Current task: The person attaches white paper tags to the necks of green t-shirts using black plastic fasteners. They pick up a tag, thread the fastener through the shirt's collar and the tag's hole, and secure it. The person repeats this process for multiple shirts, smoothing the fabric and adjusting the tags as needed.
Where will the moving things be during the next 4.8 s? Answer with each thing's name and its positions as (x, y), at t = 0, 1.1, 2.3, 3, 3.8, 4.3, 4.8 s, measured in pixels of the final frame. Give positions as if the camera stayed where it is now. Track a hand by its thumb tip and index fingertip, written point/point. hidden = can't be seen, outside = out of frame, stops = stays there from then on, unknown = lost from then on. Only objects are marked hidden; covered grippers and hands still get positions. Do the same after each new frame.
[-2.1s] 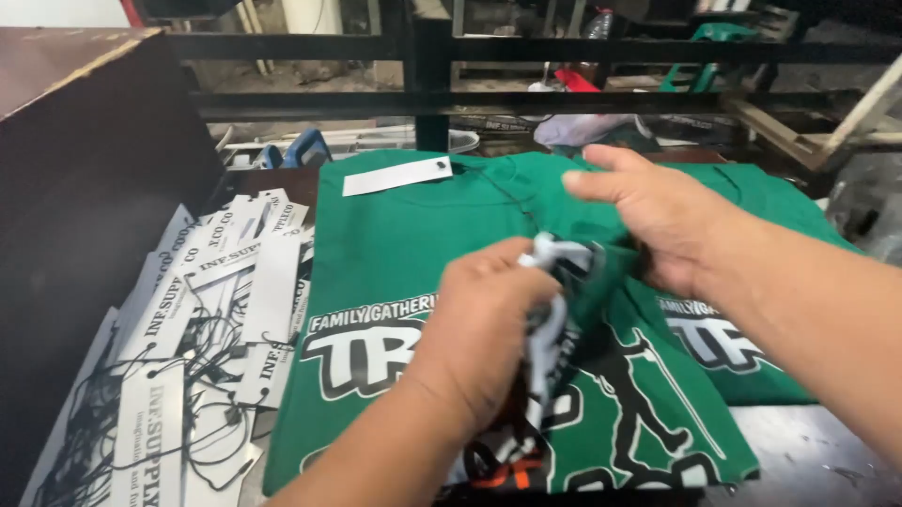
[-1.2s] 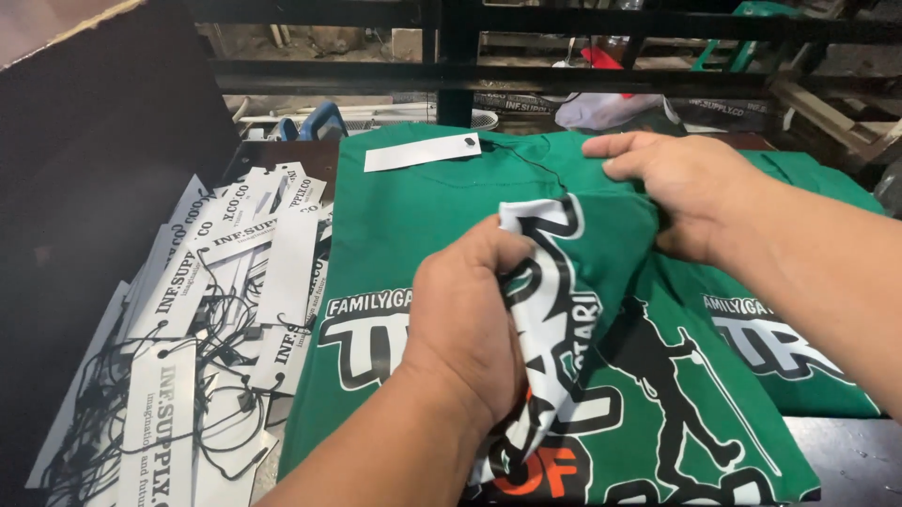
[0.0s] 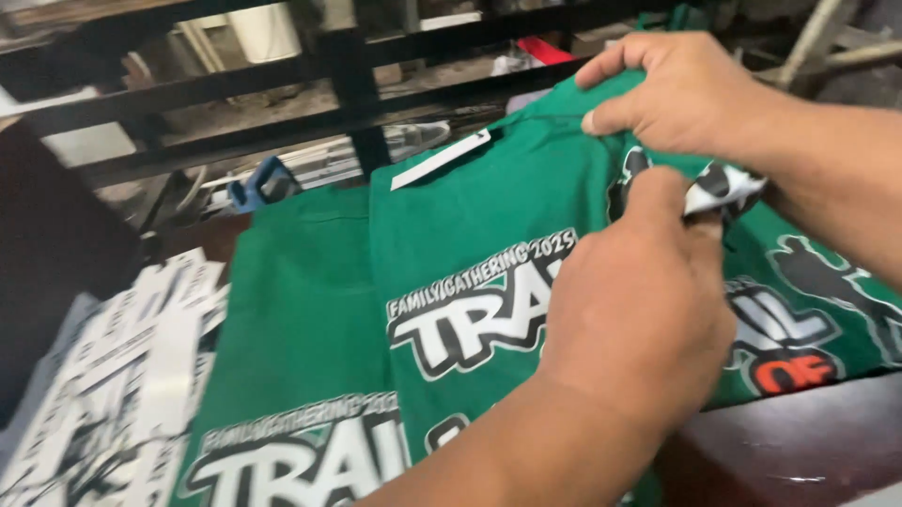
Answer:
green printed t-shirt: (543, 268) (718, 258) (719, 251) (532, 225) stops
white paper tag with black string: (169, 369) (169, 369) (169, 369) (169, 369) (177, 337) (141, 309) (66, 329)
left hand: (692, 235)/(684, 233) outside/(883, 273) (749, 284)/(664, 235) (355, 260)/(325, 213) (189, 354)/(158, 356) (147, 325)/(140, 335) (68, 337)/(115, 293)
right hand: (588, 125)/(585, 89) (735, 159)/(725, 107) (750, 162)/(742, 111) (454, 204)/(437, 162) (390, 225)/(386, 202) (346, 241)/(333, 224) (102, 404)/(125, 366)

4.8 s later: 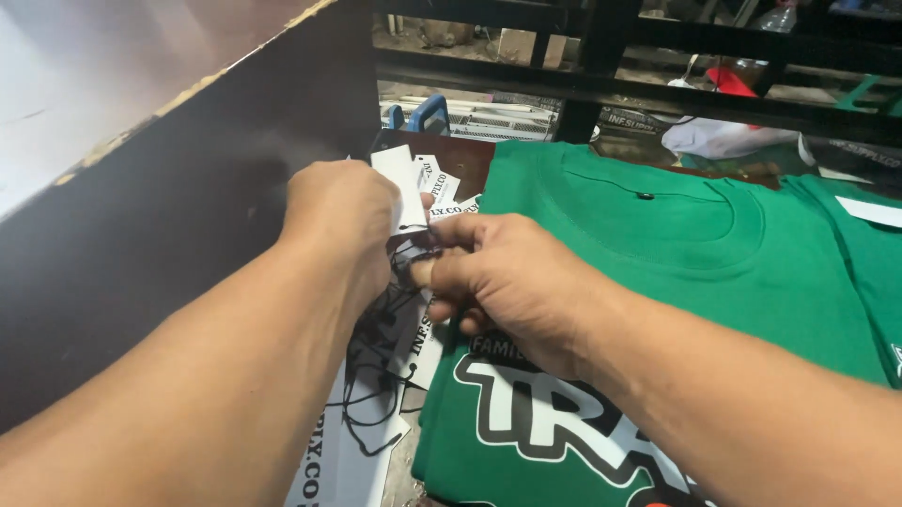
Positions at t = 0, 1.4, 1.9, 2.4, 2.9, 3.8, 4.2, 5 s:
white paper tag with black string: (400, 190) (444, 213) (430, 204) (440, 205) (440, 208) (426, 210) stops
left hand: (358, 196)/(395, 173) (381, 169)/(396, 150) (633, 231)/(639, 209) (651, 215)/(647, 211) (655, 216)/(647, 217) (623, 163)/(626, 173) (616, 183)/(609, 199) (614, 181)/(611, 197)
right hand: (415, 273)/(416, 245) (572, 248)/(579, 264) (647, 225)/(665, 217) (654, 236)/(643, 238) (660, 211)/(677, 233) (677, 203)/(668, 197) (664, 202)/(656, 201) (655, 195)/(653, 205)

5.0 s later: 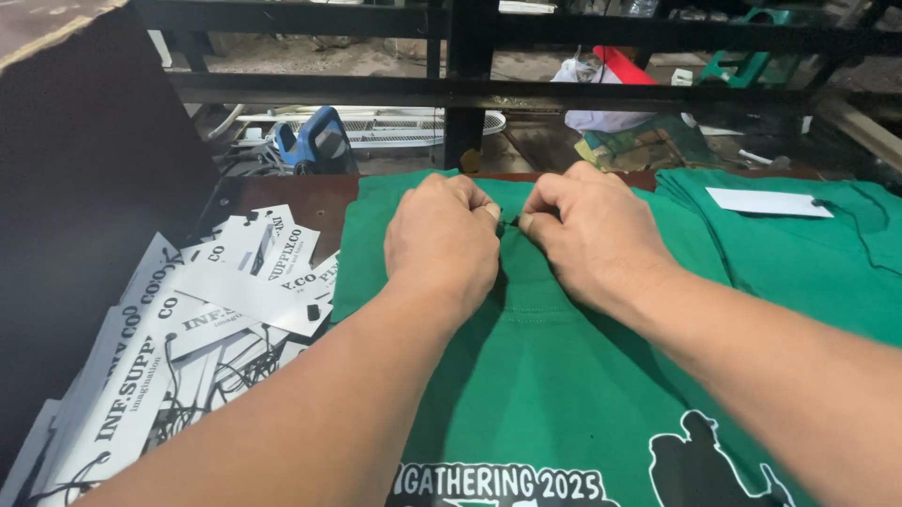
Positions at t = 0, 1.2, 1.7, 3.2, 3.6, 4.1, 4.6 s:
right hand: (531, 220)/(533, 229) (543, 215)/(552, 233) (537, 226)/(542, 238) stops

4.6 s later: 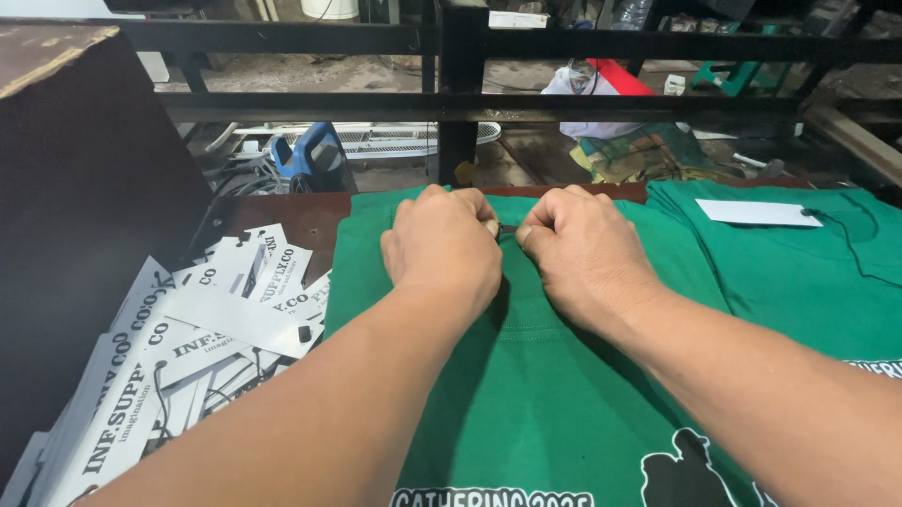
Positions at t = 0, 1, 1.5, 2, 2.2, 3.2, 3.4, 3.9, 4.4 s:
white paper tag with black string: (242, 318) (236, 317) (233, 317) (236, 317) (237, 317) (236, 316) (232, 313) (230, 314) (221, 312)

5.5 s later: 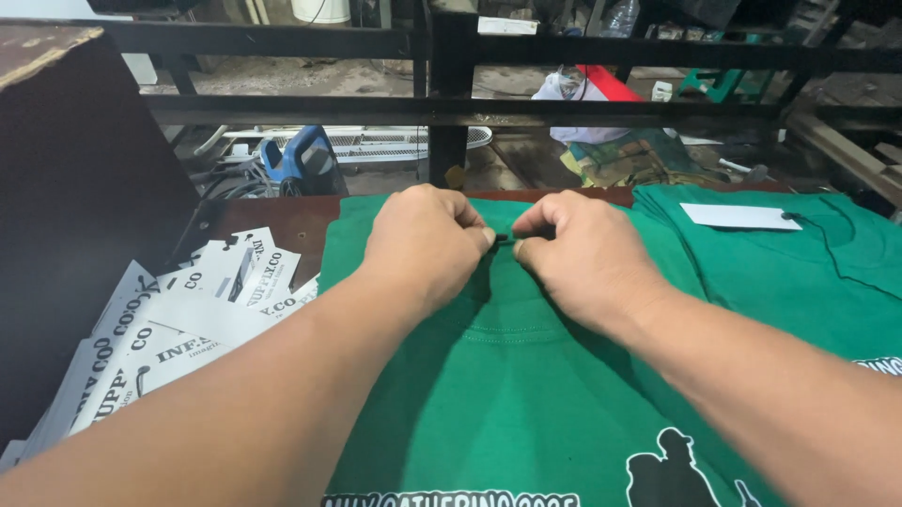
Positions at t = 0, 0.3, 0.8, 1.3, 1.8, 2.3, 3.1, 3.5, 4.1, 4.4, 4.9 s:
white paper tag with black string: (217, 317) (223, 318) (223, 319) (224, 320) (224, 321) (221, 320) (230, 324) (230, 324) (229, 323) (230, 322) (256, 277)
right hand: (526, 242)/(520, 240) (529, 241)/(524, 241) (525, 233)/(530, 246) (524, 233)/(529, 247) (520, 235)/(524, 246) (520, 235)/(523, 244) (511, 228)/(508, 238) (509, 230)/(508, 240) (511, 225)/(512, 239) (516, 214)/(522, 231) (560, 199)/(566, 215)

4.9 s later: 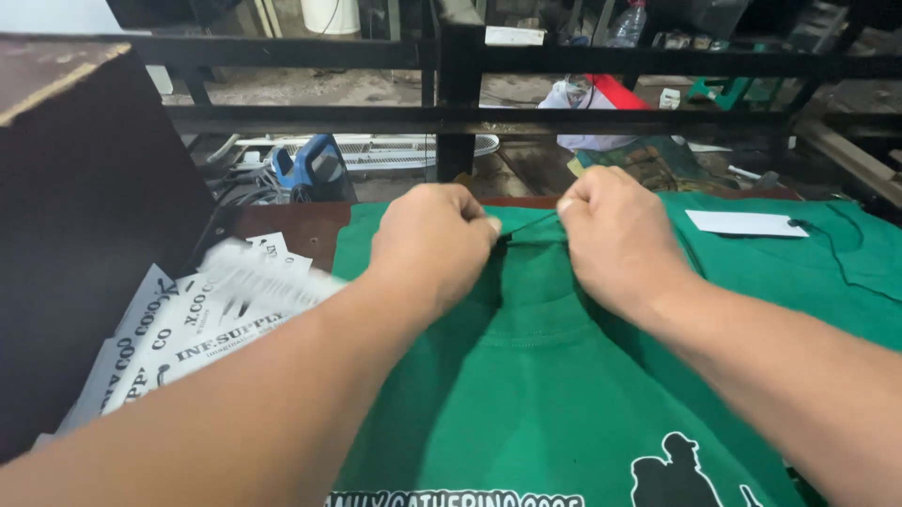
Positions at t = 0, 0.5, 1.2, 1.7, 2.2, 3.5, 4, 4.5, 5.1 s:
green printed t-shirt: (521, 406) (521, 406) (521, 406) (521, 406) (521, 406) (521, 406) (536, 445) (538, 445) (553, 453)
white paper tag with black string: (271, 279) (286, 305) (328, 278) (434, 266) (458, 285) (458, 296) stops
left hand: (479, 228)/(483, 235) (436, 274)/(408, 255) (352, 301)/(334, 270) (453, 278)/(423, 232) (701, 451)/(690, 339) outside/(741, 500) (688, 428)/(621, 343) (732, 483)/(648, 397) (754, 450)/(635, 320)
right hand: (567, 206)/(573, 222) (654, 230)/(656, 248) (569, 252)/(566, 261) (696, 240)/(695, 256) (752, 306)/(746, 323) (740, 385)/(778, 416) (727, 362)/(708, 356) (725, 453)/(741, 388) (719, 259)/(642, 307)

